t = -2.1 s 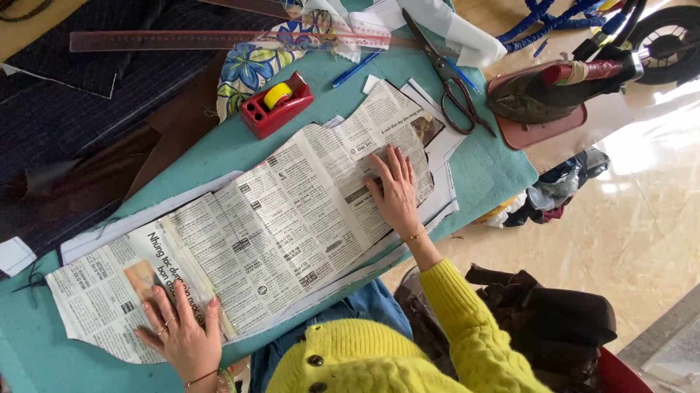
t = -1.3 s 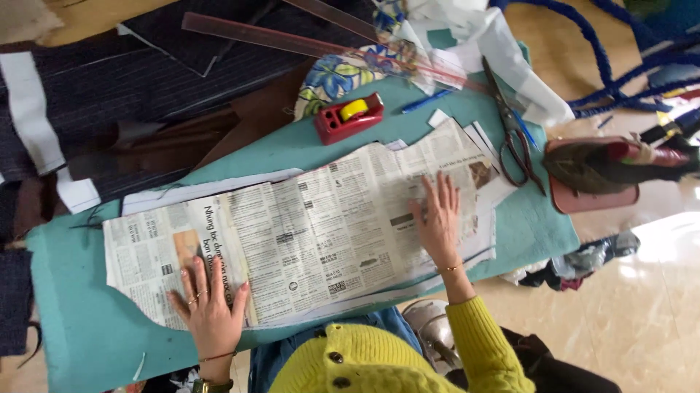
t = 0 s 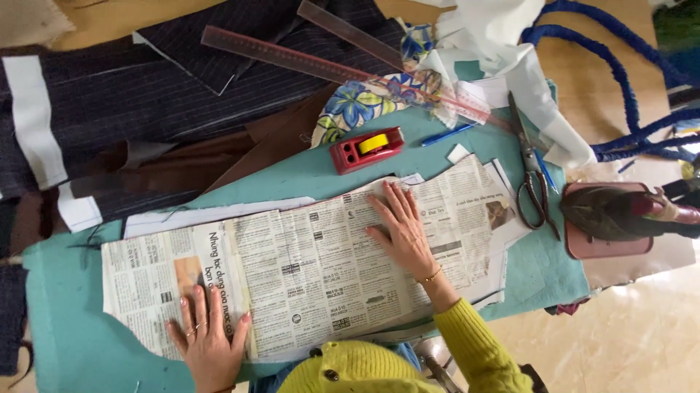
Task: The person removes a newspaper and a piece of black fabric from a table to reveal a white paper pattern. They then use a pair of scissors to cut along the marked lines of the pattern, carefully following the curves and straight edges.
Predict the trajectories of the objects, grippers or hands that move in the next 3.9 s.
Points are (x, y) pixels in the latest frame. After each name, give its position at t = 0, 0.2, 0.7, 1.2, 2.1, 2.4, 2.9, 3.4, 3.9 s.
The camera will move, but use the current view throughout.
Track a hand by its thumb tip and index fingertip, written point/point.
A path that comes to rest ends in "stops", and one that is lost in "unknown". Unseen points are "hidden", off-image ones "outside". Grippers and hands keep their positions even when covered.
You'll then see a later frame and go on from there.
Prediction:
left hand: (247, 318)/(213, 289) (246, 317)/(214, 290) (245, 316)/(213, 288) (246, 319)/(214, 291) (249, 323)/(215, 294) (249, 319)/(216, 295) (240, 351)/(226, 329) (248, 357)/(243, 344) (242, 355)/(243, 345)
right hand: (366, 228)/(370, 194) (381, 224)/(385, 194) (444, 202)/(454, 175) (465, 245)/(478, 227) (380, 314)/(380, 295) (361, 325)/(359, 303) (350, 344)/(347, 313) (349, 338)/(342, 315) (350, 332)/(342, 314)

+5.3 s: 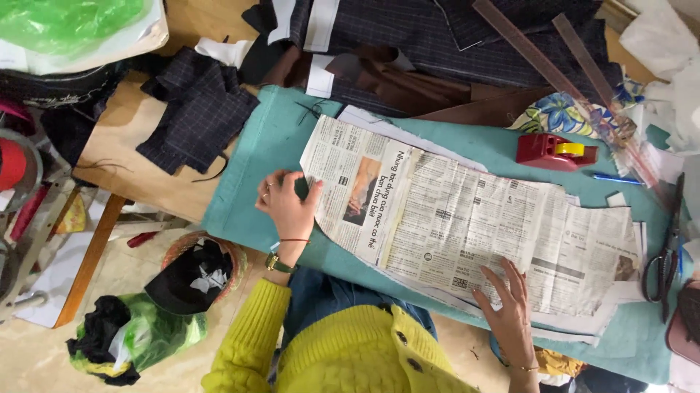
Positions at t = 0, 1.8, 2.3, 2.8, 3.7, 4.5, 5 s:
newspaper pattern piece: (457, 218) hidden outside (340, 6) stops
right hand: (476, 291)/(483, 268) (505, 258)/(527, 239) (501, 261)/(517, 240) (506, 305)/(513, 288) (581, 361)/(580, 347) (615, 331)/(609, 323) (602, 310)/(615, 306)

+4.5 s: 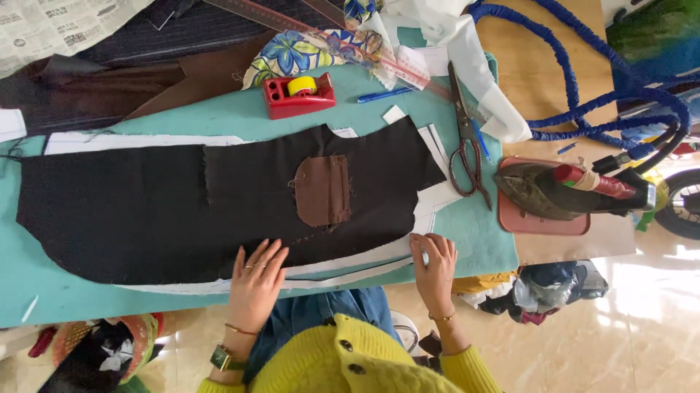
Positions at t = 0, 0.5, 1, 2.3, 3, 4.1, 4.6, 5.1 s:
black fabric piece with brown pocket: (230, 205) (235, 207) (238, 209) (133, 69) (174, 77) stops
large tailor's scissors: (464, 126) (464, 126) (464, 126) (464, 126) (473, 134) (361, 273) (335, 277) (324, 268)
thin white strip of pattern edge: (334, 281) (334, 281) (334, 281) (334, 281) (334, 281) (348, 261) (332, 263) (327, 261)
left hand: (285, 267)/(287, 249) (138, 281)/(139, 258) (97, 268)/(95, 255) outside (206, 303)/(195, 285) (257, 281)/(270, 281) stops
right hand: (414, 244)/(411, 237) (401, 228)/(413, 219) (402, 221)/(413, 205) (344, 38)/(343, 32) (474, 185)/(478, 153) (373, 298)/(365, 295) (334, 289)/(341, 295) (325, 283)/(312, 277)

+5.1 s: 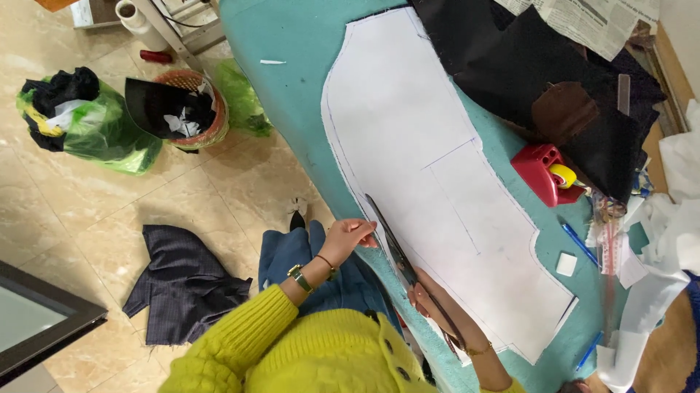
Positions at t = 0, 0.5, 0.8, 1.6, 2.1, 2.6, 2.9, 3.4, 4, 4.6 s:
large tailor's scissors: (409, 273) (407, 269) (404, 268) (394, 249) (395, 250) (388, 239) (385, 233) (375, 216) (366, 196) (357, 186)
thin white strip of pattern edge: (392, 265) (391, 262) (391, 260) (389, 255) (392, 258) (390, 254) (391, 253) (384, 247) (363, 208) (361, 208)
left hand: (375, 223)/(378, 236) (376, 224)/(377, 238) (376, 224)/(376, 240) (376, 224)/(378, 238) (375, 226)/(380, 233) (376, 225)/(378, 237) (376, 226)/(377, 238) (374, 229)/(372, 241) (334, 151)/(338, 160) (335, 144)/(337, 159)
right hand: (416, 286)/(401, 268) (413, 279)/(400, 289) (408, 278)/(408, 294) (408, 261)/(392, 273) (402, 261)/(396, 275) (397, 253)/(397, 267) (392, 246)/(392, 263) (388, 229)/(380, 249) (382, 215)/(370, 235) (370, 207)/(366, 231)

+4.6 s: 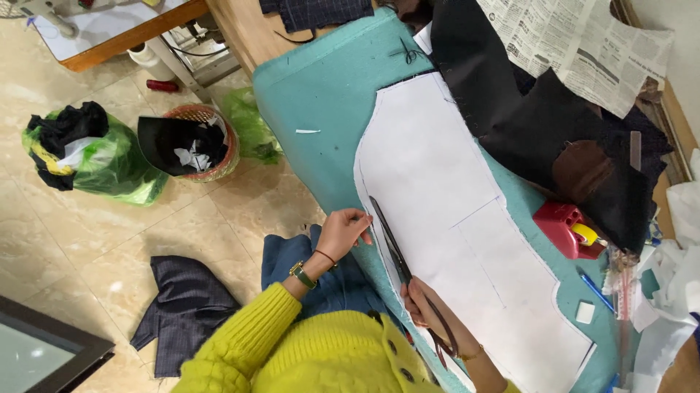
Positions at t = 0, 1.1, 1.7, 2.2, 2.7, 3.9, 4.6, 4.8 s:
large tailor's scissors: (404, 271) (388, 245) (382, 242) (382, 243) (371, 235) (357, 220) (349, 209) (346, 203)
thin white strip of pattern edge: (382, 253) (372, 232) (370, 231) (371, 233) (358, 228) (345, 227) (334, 221) (330, 220)
left hand: (372, 215)/(372, 227) (368, 218)/(370, 227) (368, 219)/(370, 227) (369, 223)/(370, 223) (356, 224)/(358, 226) (343, 220)/(341, 227) (333, 219)/(330, 225) (329, 217)/(324, 223)
right hand: (409, 281)/(404, 301) (389, 252)/(388, 276) (383, 246)/(380, 268) (384, 246)/(378, 269) (377, 239)/(364, 261) (357, 229)/(346, 250) (349, 218)/(335, 239) (344, 212)/(327, 230)

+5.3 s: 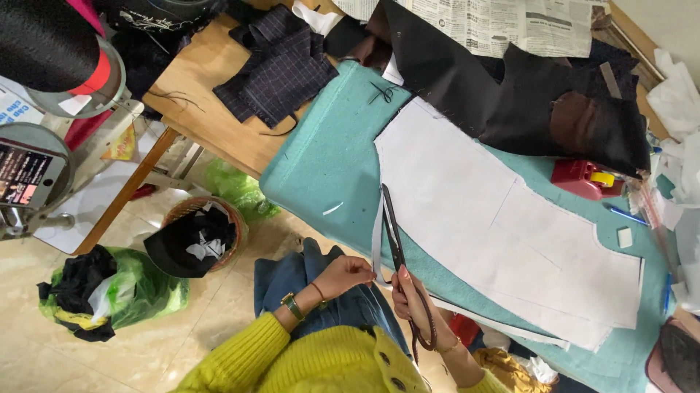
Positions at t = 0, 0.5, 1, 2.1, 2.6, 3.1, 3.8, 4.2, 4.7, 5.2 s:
large tailor's scissors: (398, 258) (390, 247) (385, 242) (385, 225) (389, 227) (390, 218) (392, 216) (396, 210) stops
thin white strip of pattern edge: (380, 278) (371, 278) (359, 275) (347, 267) (347, 262) (350, 258) hidden hidden hidden hidden
left hand: (375, 275)/(375, 281) (368, 273)/(365, 281) (355, 272)/(352, 281) (346, 271)/(342, 277) (343, 273)/(341, 278) (346, 276)/(342, 280) (367, 161)/(359, 149) (371, 161)/(378, 146) stops
right hand: (400, 267)/(393, 288) (392, 257)/(382, 278) (386, 251)/(372, 272) (385, 235)/(374, 257) (390, 236)/(383, 258) (393, 224)/(381, 247) (395, 225)/(389, 251) (400, 219)/(393, 245) (401, 216)/(394, 242) (405, 217)/(402, 242)

